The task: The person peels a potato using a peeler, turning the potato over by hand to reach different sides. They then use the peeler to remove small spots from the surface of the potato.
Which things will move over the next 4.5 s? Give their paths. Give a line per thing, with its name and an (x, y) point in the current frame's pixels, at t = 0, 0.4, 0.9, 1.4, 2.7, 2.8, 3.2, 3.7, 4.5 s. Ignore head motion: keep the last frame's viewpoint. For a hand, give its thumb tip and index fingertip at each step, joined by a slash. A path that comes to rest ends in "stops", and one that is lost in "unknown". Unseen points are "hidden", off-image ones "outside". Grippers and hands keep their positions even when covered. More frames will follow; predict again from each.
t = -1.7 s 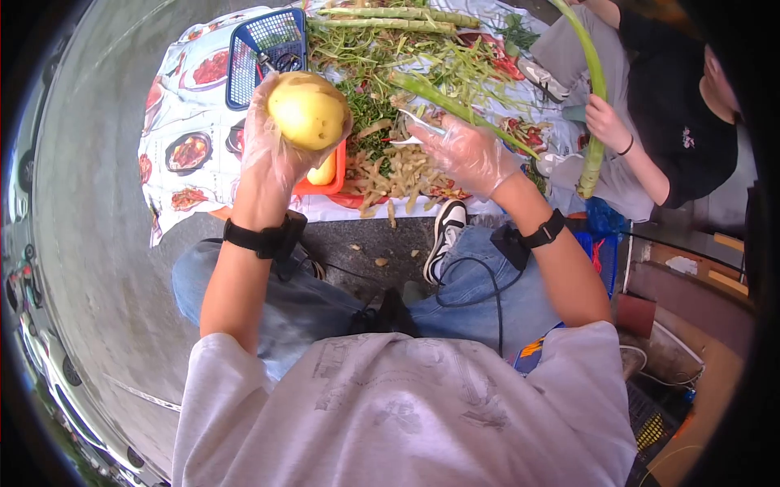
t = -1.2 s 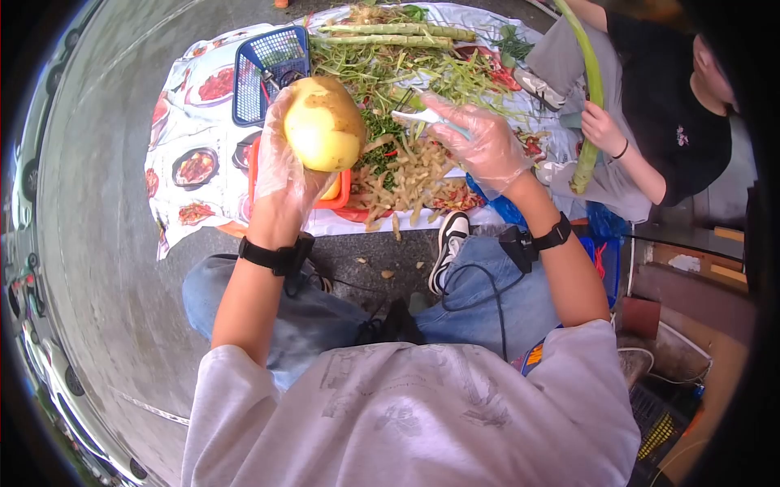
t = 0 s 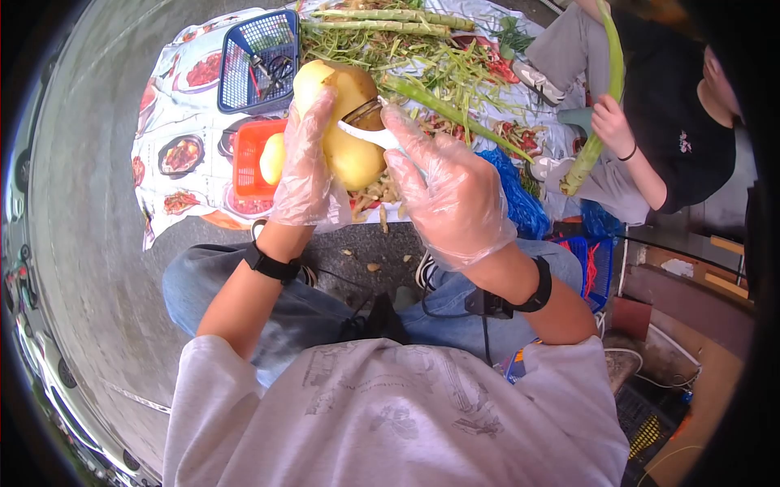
large partly peeled potato: (341, 124) (343, 126) (362, 139) (373, 193) (355, 178) (355, 173) (315, 130) (359, 167) (343, 159)
white Y-shaped peeler: (388, 138) (388, 137) (445, 110) (437, 165) (419, 140) (415, 138) (457, 124) (427, 146) (440, 122)
left hand: (323, 98)/(335, 81) (324, 94)/(338, 81) (343, 107)/(361, 100) (394, 210)/(392, 147) (366, 205)/(357, 152) (364, 192)/(356, 145) (318, 139)/(312, 107) (378, 196)/(366, 129) (368, 197)/(347, 121)
right hand: (397, 163)/(395, 114) (400, 160)/(396, 118) (452, 131)/(443, 91) (458, 185)/(435, 151) (433, 153)/(413, 132) (428, 154)/(413, 136) (469, 136)/(456, 116) (446, 163)/(427, 126) (459, 141)/(439, 98)

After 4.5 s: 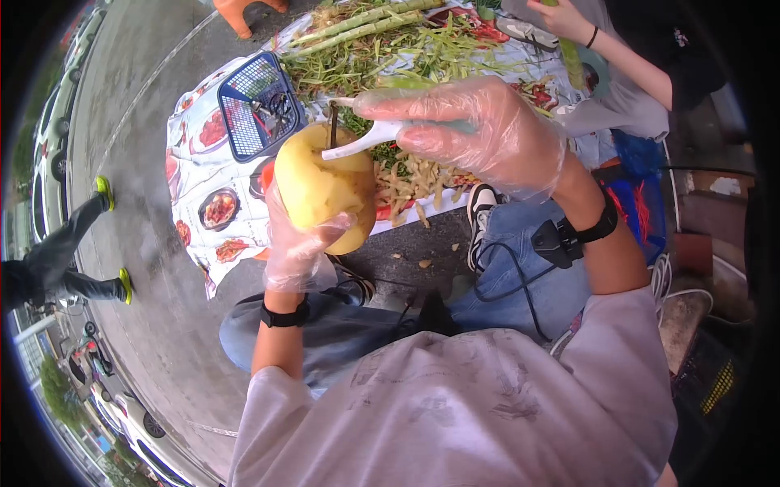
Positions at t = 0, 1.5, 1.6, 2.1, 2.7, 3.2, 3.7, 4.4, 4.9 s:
large partly peeled potato: (325, 187) (329, 188) (333, 187) (325, 184) (305, 176) (325, 178) (282, 169) (329, 171) (341, 178)
white Y-shaped peeler: (381, 129) (398, 115) (381, 151) (382, 159) (394, 115) (368, 153) (425, 124) (377, 133) (406, 95)
left hand: (353, 215)/(323, 150) (352, 210)/(329, 152) (357, 206)/(332, 150) (342, 203)/(320, 156) (291, 172)/(294, 145) (306, 165)/(319, 140) (230, 157)/(262, 130) (268, 154)/(323, 125) (292, 155)/(348, 131)
right hand: (407, 139)/(372, 107) (423, 127)/(396, 96) (407, 161)/(380, 130) (402, 171)/(381, 144) (409, 130)/(389, 100) (393, 171)/(367, 133) (441, 136)/(424, 117) (393, 150)/(381, 154) (419, 110)/(420, 105)

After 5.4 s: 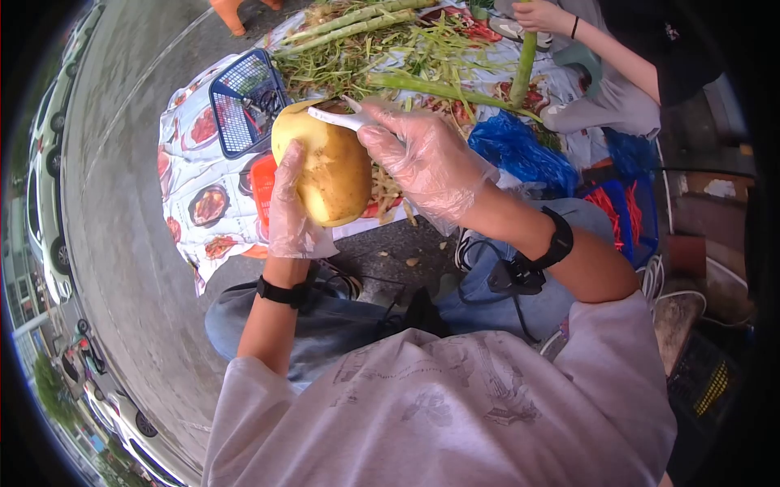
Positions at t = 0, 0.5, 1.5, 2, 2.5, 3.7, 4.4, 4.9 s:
large partly peeled potato: (324, 163) (263, 125) (263, 116) (304, 123) (277, 121) (284, 123) (285, 138) (309, 144)
white Y-shaped peeler: (356, 121) (386, 165) (379, 166) (340, 100) (360, 173) (409, 130) (380, 94) (373, 85)
left hand: (294, 145)/(319, 127) (221, 117)/(255, 97) (224, 107)/(251, 89) (274, 108)/(290, 90) (246, 104)/(262, 96) (240, 111)/(268, 96) (238, 124)/(273, 106) (258, 125)/(307, 102)
right hand: (360, 138)/(371, 118) (394, 174)/(396, 154) (383, 176)/(385, 149) (343, 116)/(350, 81) (365, 183)/(370, 158) (413, 140)/(404, 109) (387, 116)/(394, 115) (382, 92)/(379, 134)

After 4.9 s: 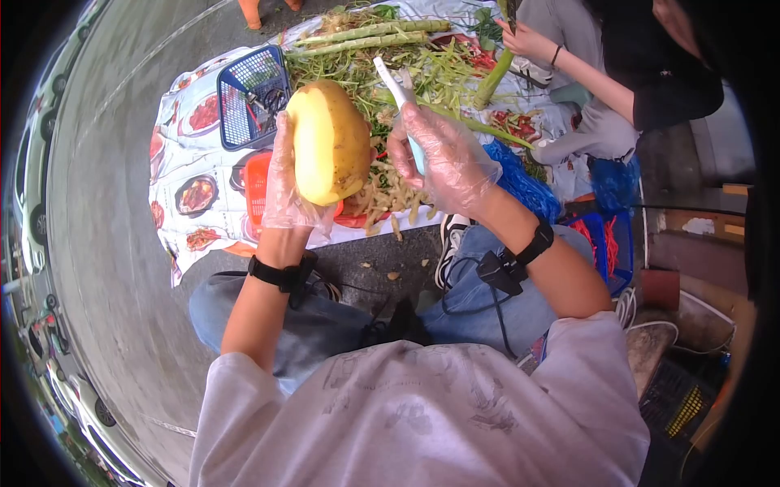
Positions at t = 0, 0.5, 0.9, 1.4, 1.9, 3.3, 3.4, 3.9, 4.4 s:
large partly peeled potato: (328, 141) (328, 143) (329, 148) (334, 151) (342, 148) (342, 125) (323, 118) (306, 119) (320, 129)
white Y-shaped peeler: (402, 96) (422, 74) (433, 82) (412, 96) (380, 113) (389, 115) (381, 137) (412, 101) (374, 142)
left hand: (283, 114)/(332, 102) (290, 115)/(337, 106) (300, 131)/(326, 114) (319, 146)/(327, 124) (324, 128)/(337, 116) (334, 101)/(334, 91) (300, 90)/(319, 85) (264, 94)/(296, 87) (281, 95)/(314, 93)
right hand: (410, 104)/(399, 142) (429, 91)/(428, 118) (433, 88)/(435, 82) (422, 105)/(421, 102) (385, 120)/(390, 122) (390, 123)/(390, 127) (383, 145)/(385, 152) (416, 109)/(429, 99) (379, 159)/(380, 131)

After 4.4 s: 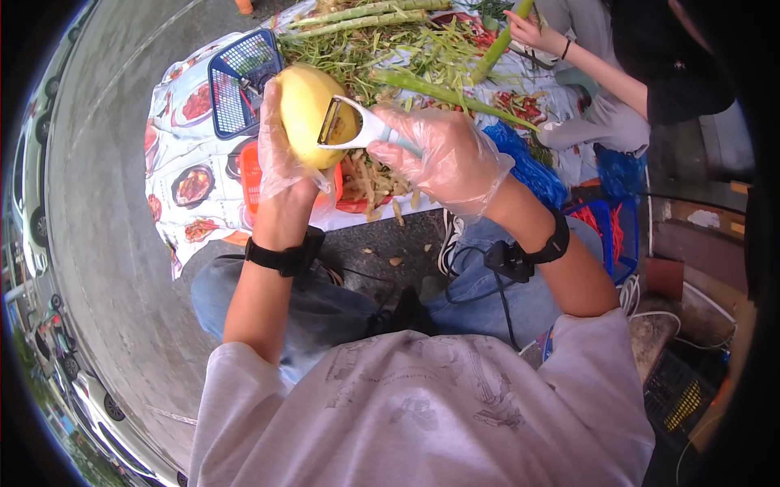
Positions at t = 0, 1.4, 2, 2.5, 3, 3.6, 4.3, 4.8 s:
large partly peeled potato: (313, 117) (340, 126) (340, 131) (345, 126) (299, 86) (340, 112) (297, 102) (330, 114)
white Y-shaped peeler: (372, 130) (382, 96) (408, 75) (389, 89) (393, 152) (394, 92) (448, 93) (397, 98)
left hand: (269, 83)/(307, 78) (290, 98)/(338, 84) (329, 131)/(339, 110) (334, 126)/(344, 102) (270, 69)/(298, 62) (330, 104)/(331, 85) (246, 93)/(301, 72) (290, 102)/(324, 85)
right hand: (378, 150)/(379, 118) (385, 127)/(381, 114) (409, 89)/(407, 116) (397, 101)/(404, 122) (400, 147)/(412, 164) (399, 103)/(407, 116) (440, 103)/(465, 113) (408, 104)/(408, 138)

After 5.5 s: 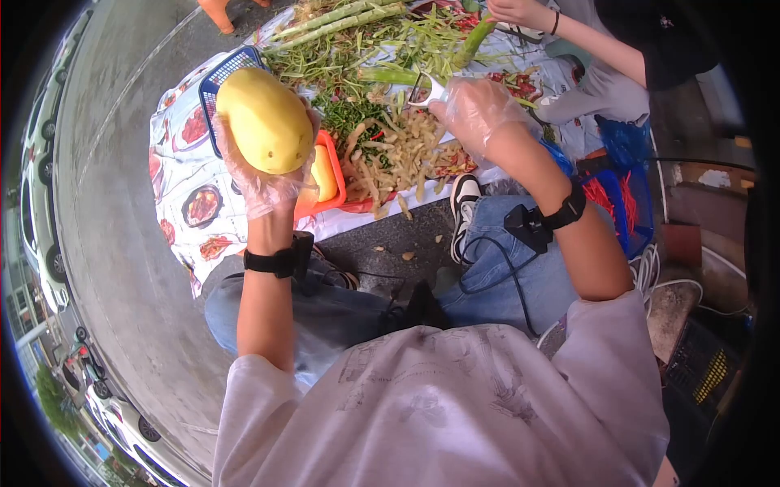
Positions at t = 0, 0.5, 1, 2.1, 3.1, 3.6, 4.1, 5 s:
large partly peeled potato: (264, 121) (263, 137) (261, 143) (337, 199) (355, 210) (367, 220) (360, 211) (377, 219)
white Y-shaped peeler: (438, 94) (440, 106) (427, 98) (414, 35) (373, 158) (426, 102) (407, 117) (405, 128)
left hand: (214, 117)/(262, 87) (218, 132)/(258, 105) (218, 144)/(256, 114) (362, 225)/(327, 157) (382, 224)/(357, 166) (384, 249)/(368, 172) (361, 237)/(361, 167) (396, 254)/(377, 171)
right hand: (437, 110)/(458, 107) (449, 125)/(463, 116) (430, 104)/(442, 102) (434, 41)/(420, 26) (369, 34)/(419, 94) (424, 23)/(445, 59) outside/(473, 63) (411, 4)/(440, 66)

